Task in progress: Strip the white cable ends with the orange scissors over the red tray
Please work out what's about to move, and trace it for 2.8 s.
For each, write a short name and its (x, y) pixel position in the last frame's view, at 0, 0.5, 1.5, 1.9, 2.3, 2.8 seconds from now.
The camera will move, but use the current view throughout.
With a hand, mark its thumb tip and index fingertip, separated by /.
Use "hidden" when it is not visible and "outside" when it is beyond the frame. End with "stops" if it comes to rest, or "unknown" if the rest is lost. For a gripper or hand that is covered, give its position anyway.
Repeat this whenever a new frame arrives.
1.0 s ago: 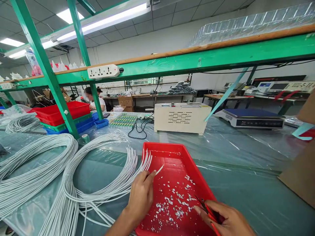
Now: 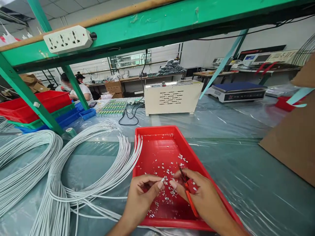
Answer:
orange scissors: (188, 189) (184, 194) (183, 197) (182, 196) (182, 194) (185, 193)
white cable: (149, 184) (150, 186) (151, 191) (151, 190) (152, 190) (156, 194)
left hand: (164, 184)/(166, 184) (165, 185)/(168, 187) (165, 191)/(171, 192) (163, 189)/(168, 193) (163, 187)/(168, 194) (166, 191)/(172, 192)
right hand: (173, 182)/(176, 183) (171, 191)/(190, 202) (170, 193)/(191, 206) (171, 191)/(189, 207) (173, 188)/(186, 201) (170, 190)/(169, 188)

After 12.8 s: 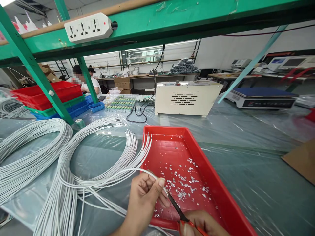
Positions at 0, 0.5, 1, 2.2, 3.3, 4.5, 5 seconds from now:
orange scissors: hidden hidden (197, 209) (200, 197) hidden (194, 194) (196, 195)
white cable: (148, 172) (147, 170) (151, 176) (158, 189) (162, 194) (165, 197) outside
left hand: (167, 177)/(165, 193) (164, 176)/(165, 190) (170, 180)/(174, 192) (173, 194)/(177, 195) (174, 196)/(178, 203) (180, 200)/(182, 205) outside

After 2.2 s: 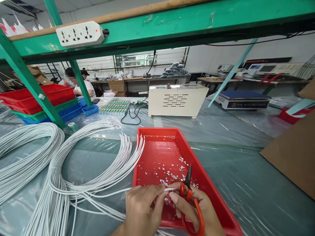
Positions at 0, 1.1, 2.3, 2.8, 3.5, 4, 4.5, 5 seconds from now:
orange scissors: (188, 193) hidden (184, 191) (185, 191) (186, 194) (186, 197) (194, 207) (197, 212)
white cable: (150, 189) (154, 193) (157, 195) outside hidden hidden hidden hidden
white cable: hidden hidden hidden hidden hidden (133, 156) (155, 197) (162, 204)
left hand: (164, 192)/(168, 192) (165, 195)/(169, 200) (170, 197)/(173, 202) outside (152, 219)/(156, 225) (141, 153)/(143, 152) (158, 201)/(162, 199) (158, 208)/(163, 206)

